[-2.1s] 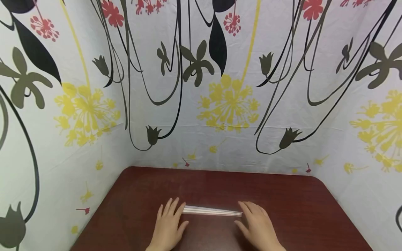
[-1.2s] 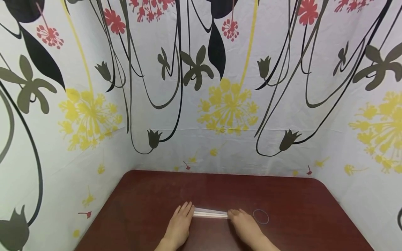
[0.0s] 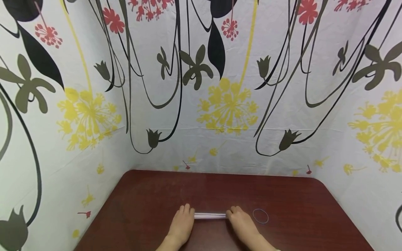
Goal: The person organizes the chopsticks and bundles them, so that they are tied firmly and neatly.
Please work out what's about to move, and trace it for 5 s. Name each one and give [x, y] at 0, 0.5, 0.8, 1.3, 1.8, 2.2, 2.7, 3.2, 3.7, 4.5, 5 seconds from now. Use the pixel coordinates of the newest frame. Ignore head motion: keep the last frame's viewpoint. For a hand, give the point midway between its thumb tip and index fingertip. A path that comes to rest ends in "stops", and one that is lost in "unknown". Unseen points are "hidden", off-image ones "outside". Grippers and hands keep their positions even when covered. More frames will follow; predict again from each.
left hand: [194, 216] [195, 218] [195, 222] [195, 221] [193, 222] [196, 215] [195, 218] [199, 213] [197, 212] [192, 211] [189, 207]
right hand: [235, 217] [234, 217] [234, 220] [234, 223] [228, 220] [236, 198] [238, 196] [238, 193] [250, 187] [243, 186] [253, 203]

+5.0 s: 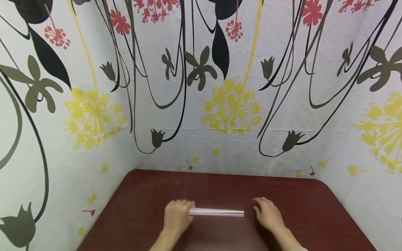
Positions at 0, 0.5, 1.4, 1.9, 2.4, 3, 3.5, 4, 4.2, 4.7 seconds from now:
bunch of white chopsticks: [206, 212] [206, 211] [203, 202] [205, 191] [206, 189] [207, 192] [208, 195] [204, 189] stops
blue rubber band: [262, 216] [259, 215] [238, 197] [235, 196] [232, 201] [238, 197] [238, 196] [231, 194] [228, 193] [233, 189]
left hand: [193, 207] [193, 206] [190, 199] [192, 188] [194, 192] [195, 193] [195, 194] [190, 195] stops
right hand: [256, 204] [265, 212] [242, 194] [239, 204] [227, 216] [247, 197] [240, 197] [227, 217] [222, 216] [242, 193]

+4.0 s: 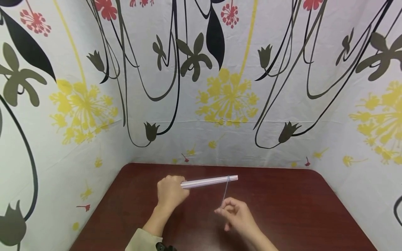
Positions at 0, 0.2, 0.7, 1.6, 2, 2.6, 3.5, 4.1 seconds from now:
bunch of white chopsticks: [199, 183] [198, 181] [200, 184] [203, 189] [202, 188] [203, 188] [207, 192] [211, 197]
blue rubber band: [226, 188] [224, 187] [228, 184] [234, 189] [231, 188] [229, 186] [230, 192] [226, 198]
left hand: [185, 189] [185, 190] [186, 191] [189, 193] [188, 191] [187, 190] [190, 193] [193, 196]
right hand: [222, 211] [217, 211] [238, 188] [235, 194] [237, 196] [243, 187] [238, 196] [232, 200]

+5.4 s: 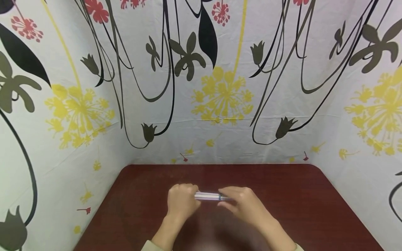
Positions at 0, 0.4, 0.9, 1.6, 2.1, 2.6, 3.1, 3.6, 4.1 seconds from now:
bunch of white chopsticks: [215, 197] [221, 199] [220, 198] [214, 196] [209, 193] [212, 193] [209, 190] [209, 192] hidden
blue rubber band: [220, 197] [218, 197] [215, 197] [212, 196] [206, 193] [212, 193] [209, 190] [209, 192] hidden
right hand: [222, 199] [216, 200] [216, 200] [221, 198] [231, 195] [237, 194] [235, 191] [234, 192] unknown

